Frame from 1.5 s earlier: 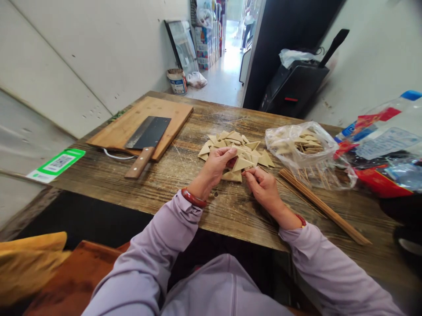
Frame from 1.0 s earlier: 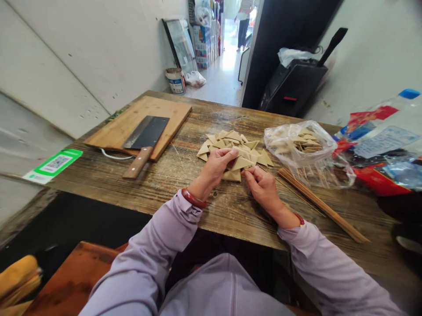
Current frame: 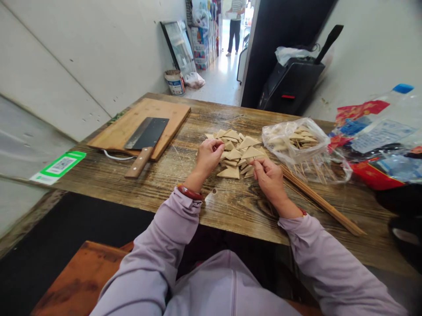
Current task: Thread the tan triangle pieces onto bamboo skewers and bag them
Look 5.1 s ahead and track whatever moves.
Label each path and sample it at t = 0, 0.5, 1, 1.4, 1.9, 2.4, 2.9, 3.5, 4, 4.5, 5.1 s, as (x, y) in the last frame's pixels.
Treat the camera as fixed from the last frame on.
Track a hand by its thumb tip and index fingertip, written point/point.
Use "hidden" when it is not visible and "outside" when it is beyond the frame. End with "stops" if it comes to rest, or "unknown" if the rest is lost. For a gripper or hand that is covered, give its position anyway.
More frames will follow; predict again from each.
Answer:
bamboo skewer with tan triangles: (253, 154) (250, 154) (248, 156) (239, 164) (238, 165) (237, 165) (238, 164) (238, 165) (239, 164) (242, 158) (244, 153)
tan triangle piece: hidden (223, 145) (223, 144) (222, 141) (222, 142) (222, 141) (223, 142) (225, 142) (228, 144) (229, 138) (235, 143)
left hand: (225, 146)/(225, 148) (234, 156)/(232, 156) (229, 143)/(222, 142) (221, 140)/(217, 140) (223, 140)/(217, 140) (223, 140)/(217, 139) (222, 140)/(217, 139) (226, 142)/(219, 140) (230, 144)/(223, 142) (228, 136)/(227, 141) (243, 150)/(242, 151)
right hand: (253, 161)/(250, 165) (251, 162)/(247, 166) (250, 165)/(246, 168) (242, 173)/(241, 177) (241, 174)/(239, 177) (241, 173)/(239, 177) (241, 173)/(239, 177) (241, 173)/(239, 178) (241, 173)/(240, 178) (245, 167)/(242, 171) (242, 161)/(239, 166)

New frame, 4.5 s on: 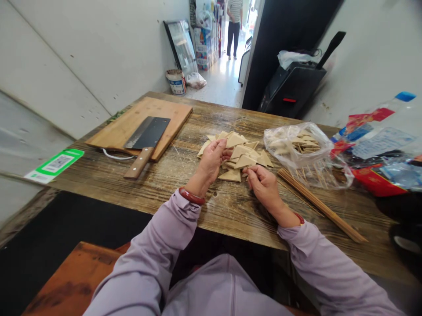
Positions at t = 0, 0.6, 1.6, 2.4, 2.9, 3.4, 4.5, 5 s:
tan triangle piece: (232, 140) (238, 146) (236, 144) (235, 145) (237, 144) (231, 148) (235, 150) (225, 141)
left hand: (231, 138)/(229, 143) (246, 153)/(244, 154) (244, 151)/(240, 152) (244, 151)/(240, 154) (246, 152)/(244, 152) (233, 142)/(234, 146) (241, 148)/(241, 154) (224, 133)/(225, 142)

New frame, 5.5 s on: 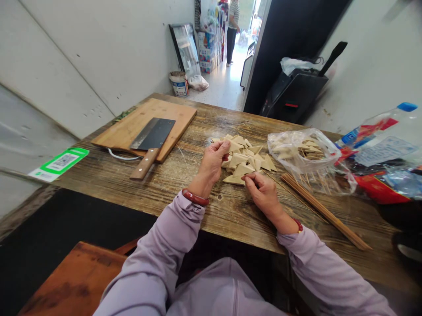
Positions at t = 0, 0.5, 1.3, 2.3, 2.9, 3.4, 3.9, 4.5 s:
left hand: (233, 140)/(230, 148) (233, 139)/(231, 150) (238, 144)/(238, 152) (242, 144)/(239, 153) (240, 144)/(238, 150) (240, 145)/(237, 151) stops

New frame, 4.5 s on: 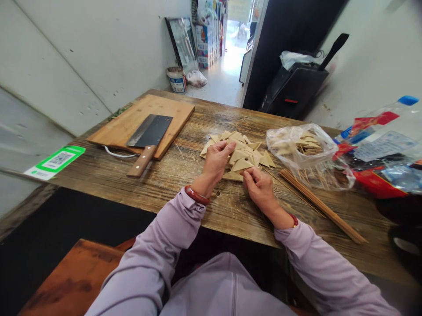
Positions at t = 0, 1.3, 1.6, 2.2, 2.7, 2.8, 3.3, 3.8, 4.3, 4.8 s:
left hand: (240, 141)/(237, 149) (229, 139)/(228, 143) (228, 142)/(227, 143) (230, 143)/(228, 145) (232, 142)/(230, 145) (232, 143)/(230, 146) (229, 140)/(228, 144) (228, 139)/(226, 143) (229, 140)/(226, 144) (232, 139)/(229, 144)

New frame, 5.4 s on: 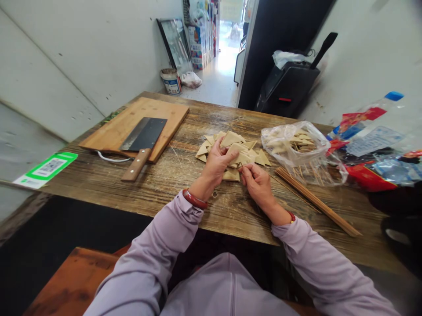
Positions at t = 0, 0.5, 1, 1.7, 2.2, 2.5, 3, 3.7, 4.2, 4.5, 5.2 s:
bamboo skewer with tan triangles: (243, 159) (242, 158) (239, 161) (239, 162) (238, 162) (236, 164) stops
left hand: (243, 152)/(233, 137) (244, 154)/(233, 137) (237, 145)/(228, 137) (235, 147)/(224, 137) (233, 142)/(231, 142) (227, 139)/(226, 144) (228, 141)/(227, 145) (230, 141)/(229, 147) (228, 141)/(227, 143) stops

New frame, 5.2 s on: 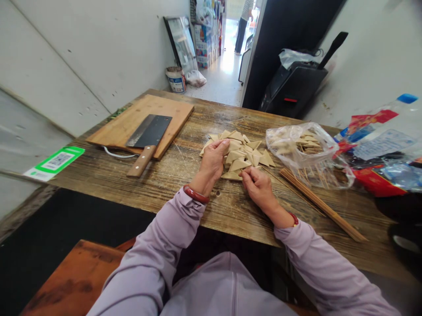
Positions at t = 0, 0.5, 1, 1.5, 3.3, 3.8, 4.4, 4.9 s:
bamboo skewer with tan triangles: (240, 164) (240, 164) (245, 161) (237, 171) (302, 138) hidden hidden hidden
tan triangle piece: (233, 145) (233, 145) (235, 143) (234, 142) (232, 144) (226, 139) (219, 139) (219, 139)
bare bamboo skewer: hidden hidden hidden hidden hidden hidden (285, 175) (291, 160)
left hand: (234, 138)/(232, 142) (235, 139)/(233, 144) (232, 135)/(234, 140) (237, 142)/(235, 137) (238, 141)/(238, 142) (232, 136)/(231, 138) (224, 134)/(224, 138) (224, 134)/(225, 139)
right hand: (242, 173)/(243, 181) (242, 173)/(242, 181) (245, 168)/(242, 175) (248, 176)/(243, 178) (292, 144)/(292, 147) (297, 188)/(290, 185) (287, 184)/(285, 184) (291, 158)/(287, 155)

